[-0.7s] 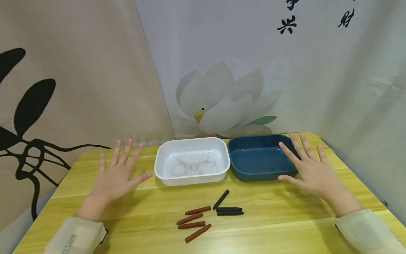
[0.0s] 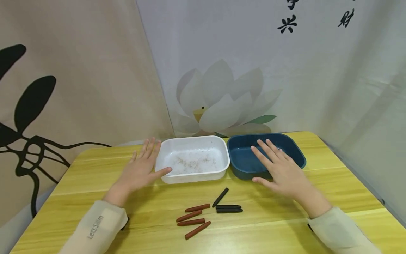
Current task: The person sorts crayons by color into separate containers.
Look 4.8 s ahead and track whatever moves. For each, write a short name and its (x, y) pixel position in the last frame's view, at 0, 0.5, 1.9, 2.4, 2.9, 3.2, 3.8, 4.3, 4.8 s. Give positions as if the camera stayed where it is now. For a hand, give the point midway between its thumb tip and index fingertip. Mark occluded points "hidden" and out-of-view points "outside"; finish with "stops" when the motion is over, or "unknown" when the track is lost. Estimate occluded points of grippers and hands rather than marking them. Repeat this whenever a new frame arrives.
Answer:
brown crayon: (197, 208) (197, 208) (197, 208) (196, 209) (196, 210) (196, 210) (195, 203) (194, 195) (197, 174)
right hand: (248, 164) (226, 172) (195, 205) (198, 210) (198, 210) (197, 209) (198, 203) (196, 196) (199, 176)

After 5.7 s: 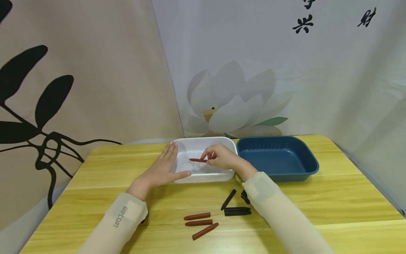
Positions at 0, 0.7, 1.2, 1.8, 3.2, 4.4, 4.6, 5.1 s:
right hand: (200, 161) (201, 160) (203, 160) (205, 167) (197, 209) (198, 216) (198, 216) (196, 211)

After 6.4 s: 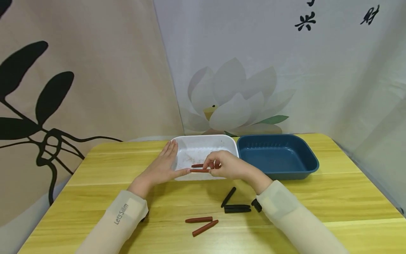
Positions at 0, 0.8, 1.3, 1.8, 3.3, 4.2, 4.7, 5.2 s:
brown crayon: (200, 171) (203, 159) stops
right hand: (203, 171) (205, 159) (201, 160) (202, 161) (197, 191) (192, 221) stops

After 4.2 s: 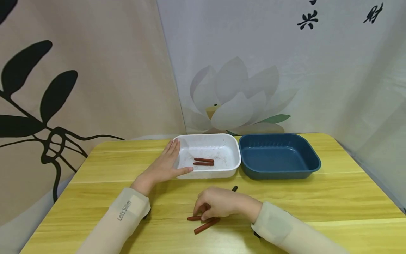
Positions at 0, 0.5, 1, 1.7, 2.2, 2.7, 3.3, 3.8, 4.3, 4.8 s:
brown crayon: (199, 218) (199, 218) (199, 217) (200, 203) (201, 190) (203, 169) (202, 157) (202, 153) (205, 155) (207, 158)
right hand: (194, 219) (195, 219) (195, 217) (196, 204) (198, 189) (200, 170) (199, 158) (199, 154) stops

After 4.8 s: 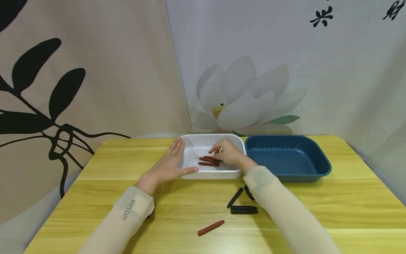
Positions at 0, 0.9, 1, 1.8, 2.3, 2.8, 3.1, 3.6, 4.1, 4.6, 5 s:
brown crayon: (211, 228) (211, 228) (211, 228) (211, 228) (209, 228) (209, 228) (209, 229) (208, 225) (206, 211) (206, 190) (207, 172)
right hand: (207, 155) (211, 167) (209, 171) (203, 214) (202, 229) (203, 232) (204, 232) (203, 227) (201, 212) (201, 191) (203, 173)

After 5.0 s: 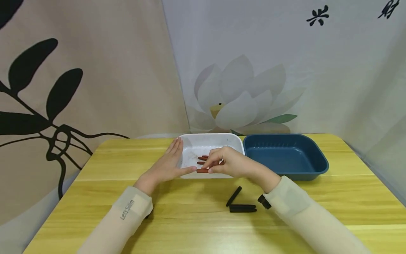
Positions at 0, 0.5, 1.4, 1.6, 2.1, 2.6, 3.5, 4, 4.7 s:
brown crayon: (205, 171) (208, 159) (207, 154) (206, 157) (208, 159) stops
right hand: (201, 172) (205, 160) (203, 155) (203, 156) (209, 153) (226, 155) (276, 151) (295, 153) (300, 156)

